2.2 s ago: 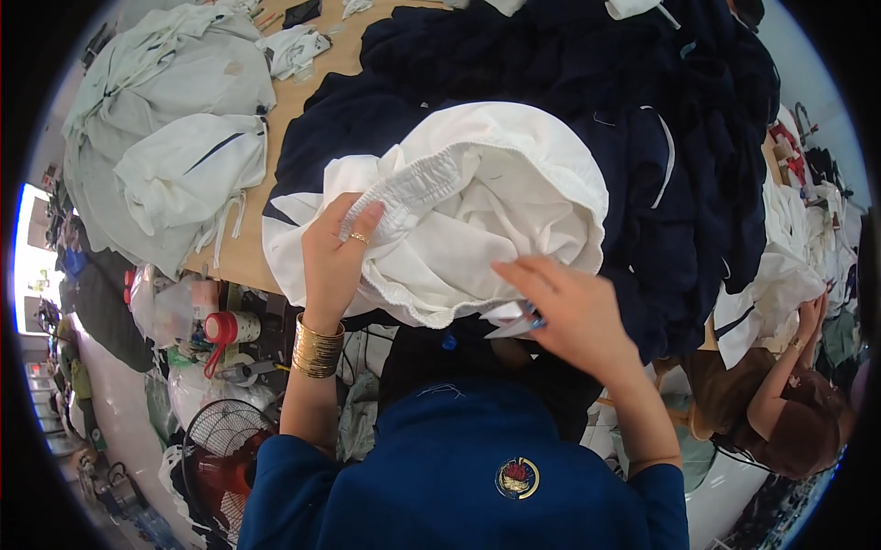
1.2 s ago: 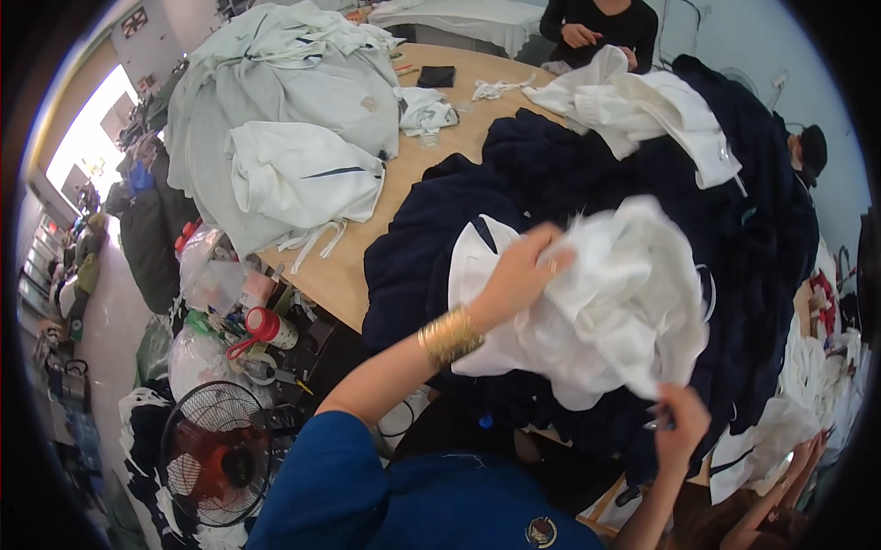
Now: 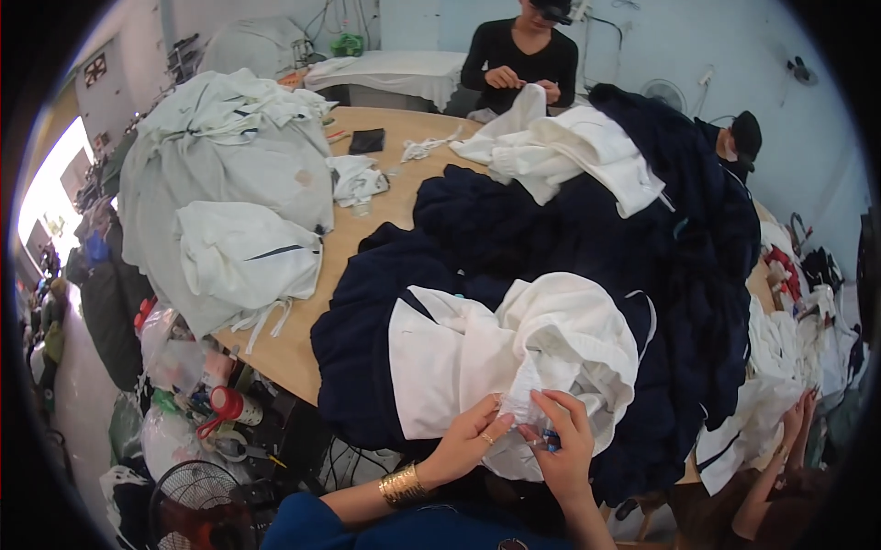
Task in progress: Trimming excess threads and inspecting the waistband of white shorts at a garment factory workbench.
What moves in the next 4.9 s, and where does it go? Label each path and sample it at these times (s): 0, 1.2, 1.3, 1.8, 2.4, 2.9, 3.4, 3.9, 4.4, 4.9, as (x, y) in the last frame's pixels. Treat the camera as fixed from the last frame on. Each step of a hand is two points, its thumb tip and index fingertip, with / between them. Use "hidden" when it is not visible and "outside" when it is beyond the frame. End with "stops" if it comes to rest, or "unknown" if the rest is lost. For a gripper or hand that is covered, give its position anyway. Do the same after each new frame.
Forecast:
blue-handled thread snips: (549, 437) (579, 420) (560, 445) (586, 465) (554, 444) stops
left hand: (511, 417)/(520, 401) (511, 424)/(512, 390) (518, 429)/(524, 390) (507, 424)/(499, 419) (519, 449)/(504, 431) (519, 446)/(501, 431) (521, 443)/(506, 429) stops
right hand: (526, 429)/(536, 396) (546, 410)/(549, 407) (534, 426)/(537, 416) (551, 458)/(550, 442) (540, 451)/(564, 429) (533, 454)/(558, 438) (528, 451)/(550, 440) stops

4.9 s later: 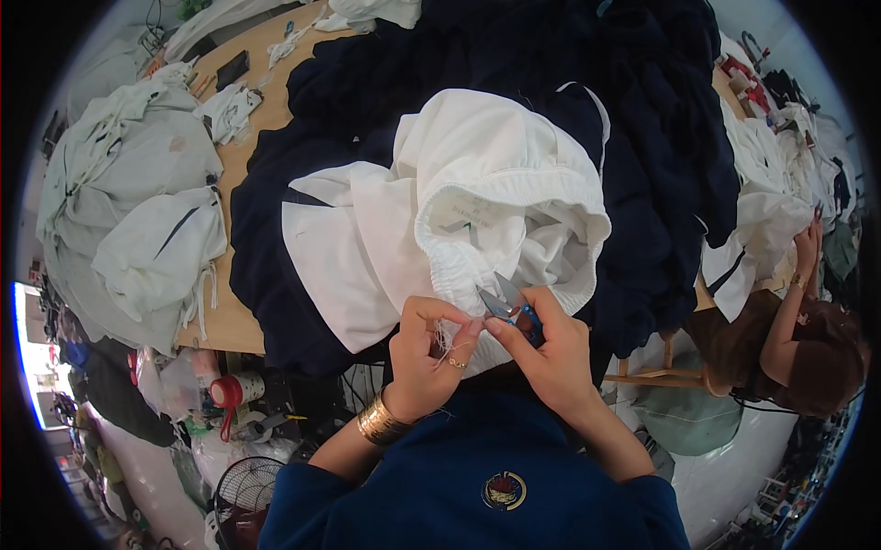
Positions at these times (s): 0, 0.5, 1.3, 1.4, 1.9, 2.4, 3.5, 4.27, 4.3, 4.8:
blue-handled thread snips: (512, 308) (517, 377) (501, 366) (491, 372) (521, 309) (579, 289) (576, 311) (545, 315) stops
left hand: (477, 324)/(454, 313) (469, 314)/(446, 271) (482, 315)/(488, 281) (476, 315)/(479, 287) (464, 267)/(464, 260) (498, 276)/(499, 277) (478, 283)/(478, 286) (505, 324)/(502, 314) (506, 324)/(503, 315) (510, 329)/(505, 322)
right hand: (489, 323)/(512, 307) (482, 371)/(484, 328) (493, 347)/(473, 330) (484, 355)/(469, 336) (479, 312)/(490, 294) (552, 292)/(559, 284) (547, 312)/(569, 284) (532, 328)/(551, 307) (531, 327)/(551, 306) (530, 320)/(549, 302)

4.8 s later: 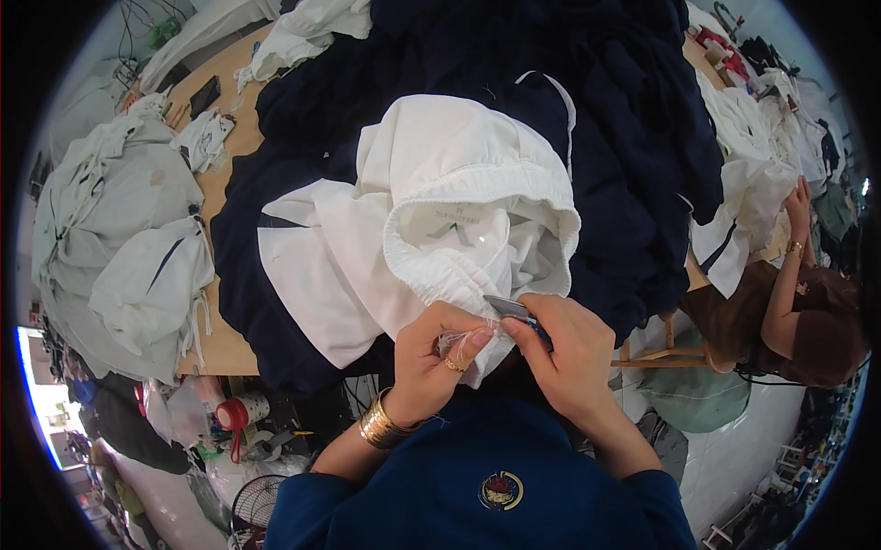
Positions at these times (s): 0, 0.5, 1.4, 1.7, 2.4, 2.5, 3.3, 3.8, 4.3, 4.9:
blue-handled thread snips: (520, 315) (516, 310) (526, 306) (544, 318) (547, 281) (551, 299) (529, 308) (542, 322) (543, 321) (524, 429)
left hand: (485, 335)/(481, 327) (490, 342)/(486, 332) (443, 326)/(445, 317) (466, 344)/(442, 287) (483, 327)/(475, 267) (483, 316)/(485, 276) (468, 320)/(442, 308) (471, 327)/(449, 272) (475, 332)/(470, 268) (468, 310)/(465, 299)
right hand: (507, 323)/(524, 303) (503, 320)/(521, 303) (494, 322)/(521, 290) (508, 329)/(529, 287) (506, 286)/(507, 276) (505, 305)/(506, 285) (517, 322)/(537, 293) (511, 340)/(530, 294) (492, 314)/(493, 296) (482, 400)/(473, 379)

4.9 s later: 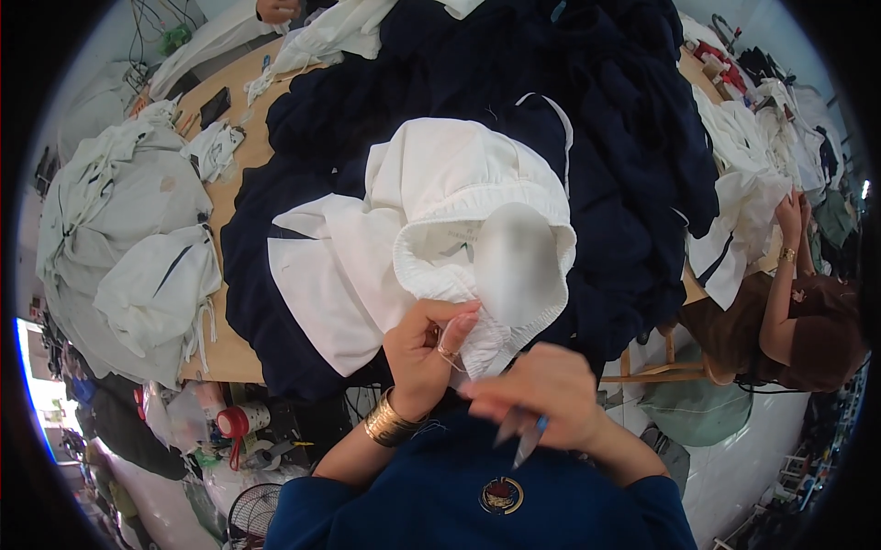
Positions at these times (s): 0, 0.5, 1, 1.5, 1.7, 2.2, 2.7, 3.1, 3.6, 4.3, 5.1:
blue-handled thread snips: (523, 432) (549, 362) (584, 356) (533, 334) (529, 333) (531, 328) (529, 324) (547, 329) (548, 326) (530, 320) (532, 319)
left hand: (470, 319)/(467, 309) (473, 326)/(468, 324) (459, 327)/(459, 325) (467, 331)/(465, 327) (476, 334)/(471, 329) (480, 334)/(476, 328) (486, 338)/(478, 313) (488, 342)/(483, 273) (475, 323)/(473, 304) (480, 326)/(477, 314) (489, 328)/(484, 317)
right hand: (482, 404)/(474, 382) (514, 332)/(514, 310) (526, 365)/(540, 334) (518, 355)/(540, 320) (514, 350)/(537, 318) (517, 343)/(541, 315) (522, 337)/(540, 316) (502, 338)/(517, 329) (507, 340)/(518, 331) (520, 336)/(545, 316) (516, 329)/(541, 314)

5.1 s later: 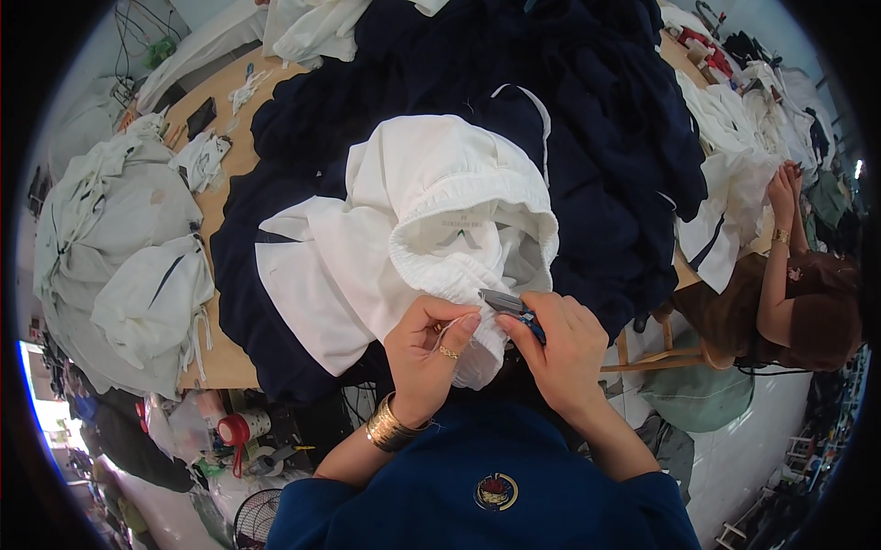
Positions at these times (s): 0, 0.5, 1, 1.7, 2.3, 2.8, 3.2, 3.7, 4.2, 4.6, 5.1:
blue-handled thread snips: (516, 309) (546, 308) (543, 305) (537, 300) (510, 293) (519, 292) (506, 312) (525, 312) (520, 314) (517, 311) (505, 331)
left hand: (472, 320)/(467, 310) (448, 318)/(447, 304) (461, 323)/(455, 298) (460, 325)/(442, 315) (451, 306)/(428, 277) (457, 309)/(434, 269) (473, 322)/(446, 272) (484, 331)/(457, 270) (485, 335)/(461, 276) (487, 333)/(465, 276) (481, 327)/(462, 277)
right hand: (501, 320)/(525, 304) (496, 314)/(505, 308) (495, 309)/(495, 309) (498, 302)/(505, 293) (480, 295)/(485, 285) (492, 299)/(507, 269) (497, 327)/(505, 275) (510, 327)/(520, 290) (505, 330)/(516, 292) (502, 327)/(513, 289) (495, 350)/(503, 310)

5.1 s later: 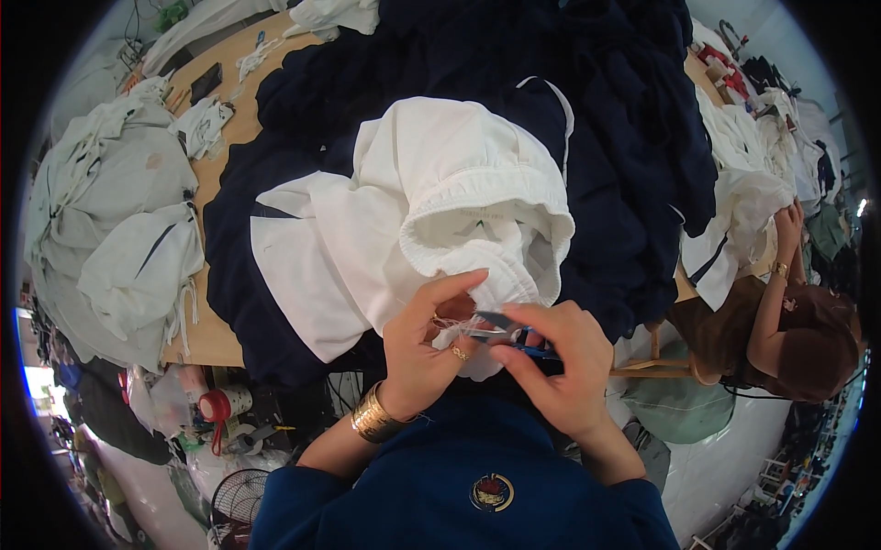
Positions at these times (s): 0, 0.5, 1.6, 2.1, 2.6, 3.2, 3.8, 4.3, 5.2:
blue-handled thread snips: (512, 334) (529, 318) (518, 329) (525, 327) (516, 321) (509, 320) (523, 322) (549, 313) (526, 326)
left hand: (486, 326)/(471, 273) (466, 324)/(450, 313) (461, 316)/(458, 294) (453, 312)/(447, 305) (451, 312)/(446, 307) (455, 321)/(449, 313) (449, 316)/(443, 304) (466, 317)/(457, 280) (456, 317)/(451, 304)
right hand: (499, 352)/(514, 313) (518, 331)/(532, 296) (487, 338)/(508, 305) (498, 343)/(525, 297) (505, 329)/(519, 300) (497, 330)/(510, 301) (506, 331)/(523, 300) (496, 321)/(505, 306) (507, 342)/(538, 315)

